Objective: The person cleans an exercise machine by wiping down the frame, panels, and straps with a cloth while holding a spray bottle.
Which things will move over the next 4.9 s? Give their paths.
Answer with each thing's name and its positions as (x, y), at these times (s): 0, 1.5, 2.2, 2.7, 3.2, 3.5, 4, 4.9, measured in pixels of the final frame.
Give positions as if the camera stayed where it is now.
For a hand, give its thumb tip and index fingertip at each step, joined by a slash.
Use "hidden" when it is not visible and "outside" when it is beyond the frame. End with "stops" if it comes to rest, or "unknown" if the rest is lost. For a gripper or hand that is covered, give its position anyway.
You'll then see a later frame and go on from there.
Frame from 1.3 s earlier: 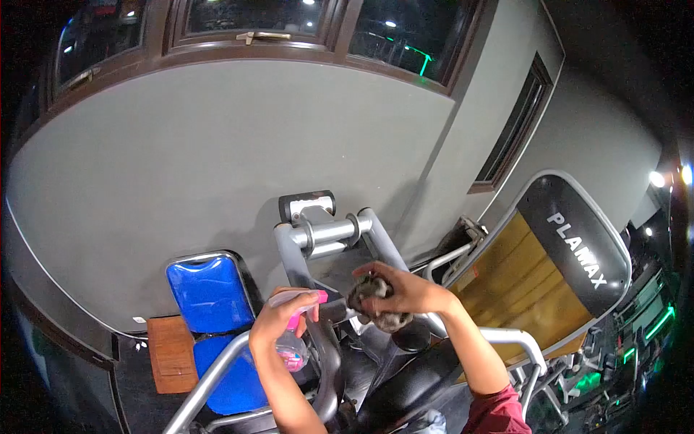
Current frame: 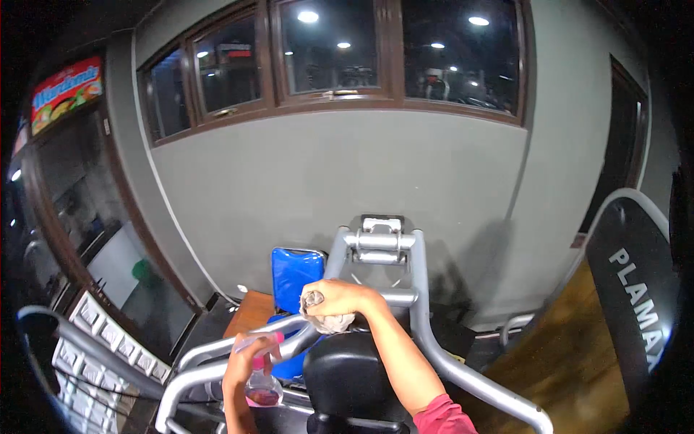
clear spray bottle with pink nozzle: (261, 374) outside outside hidden hidden hidden outside outside
crumpled beige cloth: (327, 311) (226, 409) outside outside outside outside outside outside
left hand: (268, 336)/(277, 348) (141, 428)/(156, 433) outside unknown
right hand: (309, 312)/(306, 302) (222, 407)/(217, 388) outside outside outside outside outside outside

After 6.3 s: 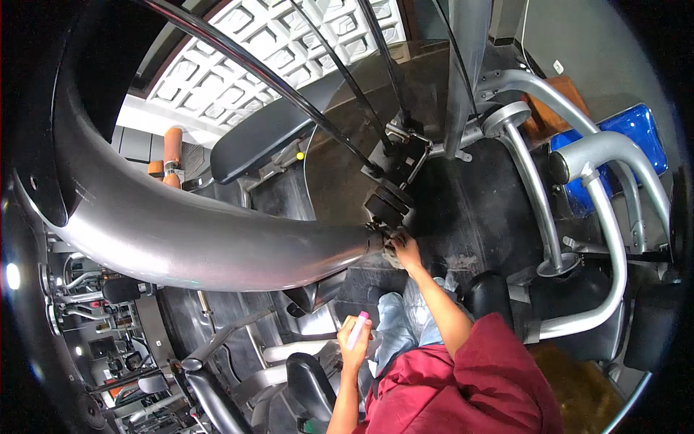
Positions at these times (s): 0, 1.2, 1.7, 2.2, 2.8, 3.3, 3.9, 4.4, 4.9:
clear spray bottle with pink nozzle: (359, 334) (363, 334) (352, 337) (344, 343) (338, 337) (341, 323) (348, 316) (347, 311) (349, 306)
crumpled beige cloth: (393, 250) (378, 267) (363, 270) (365, 266) (363, 266) (366, 264) (373, 262) (381, 249) (381, 247)
left hand: (369, 318)/(367, 326) (375, 318)/(372, 331) (362, 322)/(360, 334) (353, 328)/(352, 337) (344, 326)/(334, 322) (343, 314)/(340, 309) (353, 306)/(343, 298) (354, 300)/(344, 294) (354, 295)/(342, 289)
right hand: (393, 237)/(394, 230) (385, 248)/(392, 238) (369, 250)/(357, 249) (373, 246)/(365, 244) (369, 247)/(359, 246) (374, 246)/(361, 244) (381, 241)/(371, 238) (380, 243)/(394, 230) (380, 240)/(383, 224)

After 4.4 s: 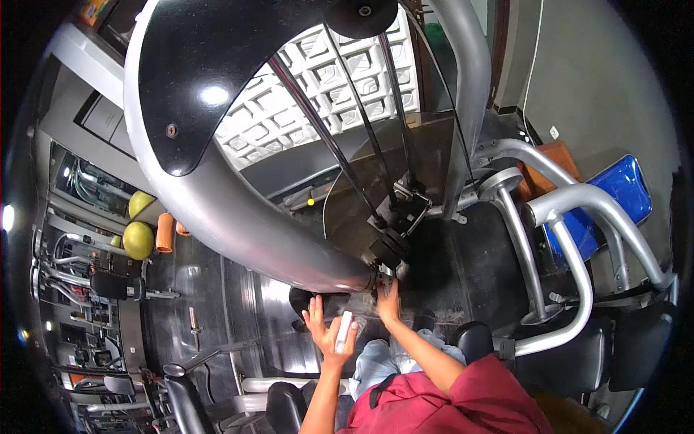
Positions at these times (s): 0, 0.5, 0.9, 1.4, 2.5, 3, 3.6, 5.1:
clear spray bottle with pink nozzle: (347, 329) (348, 326) (348, 327) (344, 331) (335, 337) (334, 338) (339, 333) (345, 328)
crumpled beige cloth: (378, 289) (379, 284) (378, 280) (377, 287) (367, 308) (370, 301) (374, 296) (383, 276)
left hand: (354, 319)/(346, 315) (354, 317)/(344, 312) (354, 318)/(345, 312) (352, 321)/(344, 314) (347, 334)/(345, 328) (350, 333)/(346, 328) (350, 324)/(344, 317) (355, 320)/(349, 317)
right hand: (378, 282)/(391, 273) (380, 278)/(383, 265) (375, 272)/(378, 260) (374, 283)/(390, 269) (373, 287)/(364, 290) (369, 283)/(380, 271) (368, 286)/(379, 268) (377, 269)/(380, 258)

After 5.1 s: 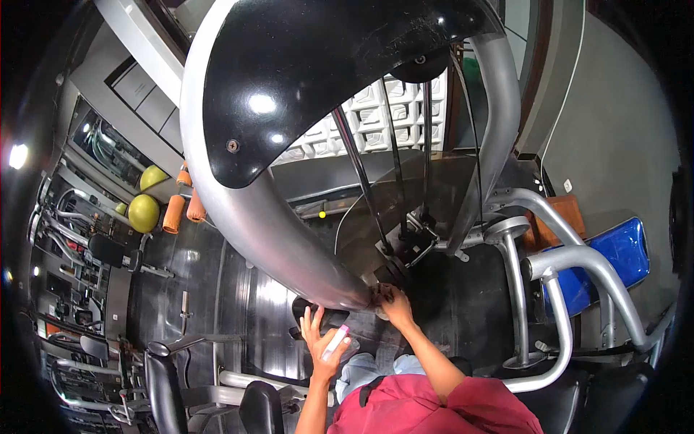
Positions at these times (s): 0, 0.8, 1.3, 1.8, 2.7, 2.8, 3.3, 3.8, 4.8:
clear spray bottle with pink nozzle: (339, 343) (336, 345) (327, 347) (323, 349) (326, 348) (327, 348) (327, 346) (323, 348) (330, 338)
crumpled beige cloth: (382, 301) (372, 298) (368, 308) (359, 321) (340, 317) (342, 317) (327, 315) (324, 313) (374, 307)
left hand: (350, 337)/(345, 333) (350, 340)/(343, 335) (338, 344)/(338, 339) (335, 347)/(336, 342) (335, 346)/(336, 339) (335, 344)/(335, 338) (333, 343)/(333, 336) (328, 344)/(333, 336) (338, 335)/(347, 330)
right hand: (378, 293)/(382, 284) (364, 298)/(375, 282) (357, 311)/(369, 295) (350, 322)/(360, 311) (335, 321)/(333, 306) (339, 321)/(335, 307) (326, 320)/(320, 305) (327, 315)/(320, 302) (370, 305)/(373, 289)

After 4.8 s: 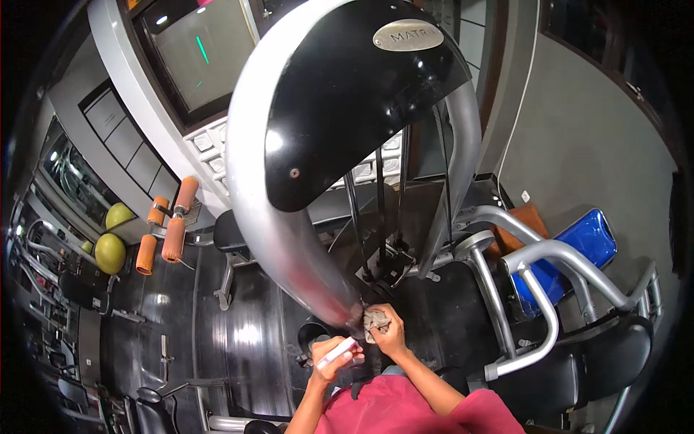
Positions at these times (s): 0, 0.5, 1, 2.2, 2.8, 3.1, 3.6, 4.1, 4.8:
clear spray bottle with pink nozzle: (343, 356) (342, 354) (342, 355) (343, 357) (341, 358) (340, 360) (341, 362) (309, 381) (301, 395)
crumpled beige cloth: (375, 323) (372, 311) (358, 286) (366, 300) (364, 307) (360, 318) (363, 328) (350, 320) (345, 329)
left hand: (351, 351)/(357, 347) (337, 352)/(342, 347) (335, 354)/(338, 346) (332, 352)/(339, 343) (325, 347)/(337, 343) (326, 344)/(338, 341) (327, 341)/(340, 341) (300, 362)/(311, 361) (297, 377)/(308, 377)
right hand: (370, 322)/(372, 307) (367, 308)/(363, 297) (349, 288)/(343, 280) (355, 305)/(357, 283) (349, 316)/(357, 296) (346, 322)/(351, 308) (359, 330)/(356, 316) (347, 321)/(343, 309) (349, 331)/(327, 322)

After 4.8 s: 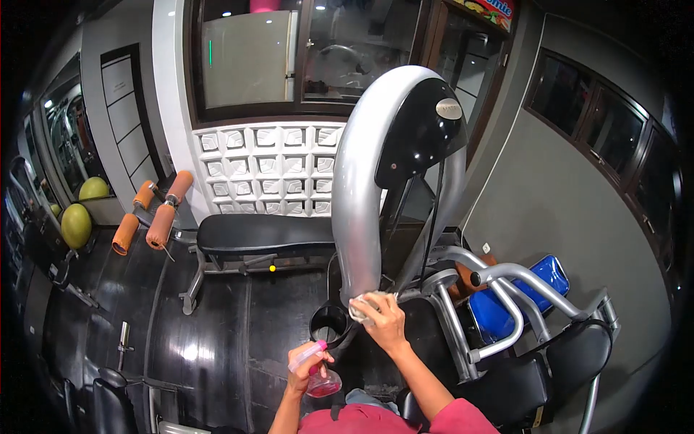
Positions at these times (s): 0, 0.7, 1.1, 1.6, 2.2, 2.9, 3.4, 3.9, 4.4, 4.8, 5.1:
clear spray bottle with pink nozzle: (319, 372) (323, 365) (334, 348) (362, 325) (366, 301) (366, 301) (370, 300) (363, 303) (328, 312) (313, 314) (310, 317)
crumpled beige cloth: (364, 308) (370, 307) (375, 277) (382, 257) (376, 264) (369, 252) (373, 241) (380, 250) (379, 273) (372, 284) (362, 246)
left hand: (319, 351)/(326, 355) (319, 346)/(325, 347) (329, 326)/(336, 327) (348, 304)/(356, 308) (357, 293)/(362, 294) (346, 298)/(356, 291) (351, 288)/(358, 289) (346, 294)/(353, 290) (312, 295)/(321, 294) (308, 296)/(318, 297) (312, 302)/(320, 303)
right hand: (365, 313)/(354, 299) (376, 313)/(362, 300) (375, 280)/(370, 266) (374, 263)/(377, 241) (371, 264)/(366, 248) (363, 253)/(356, 240) (362, 245)/(366, 227) (369, 252)/(378, 234) (365, 272)/(380, 256) (362, 287)/(366, 272) (360, 251)/(360, 230)

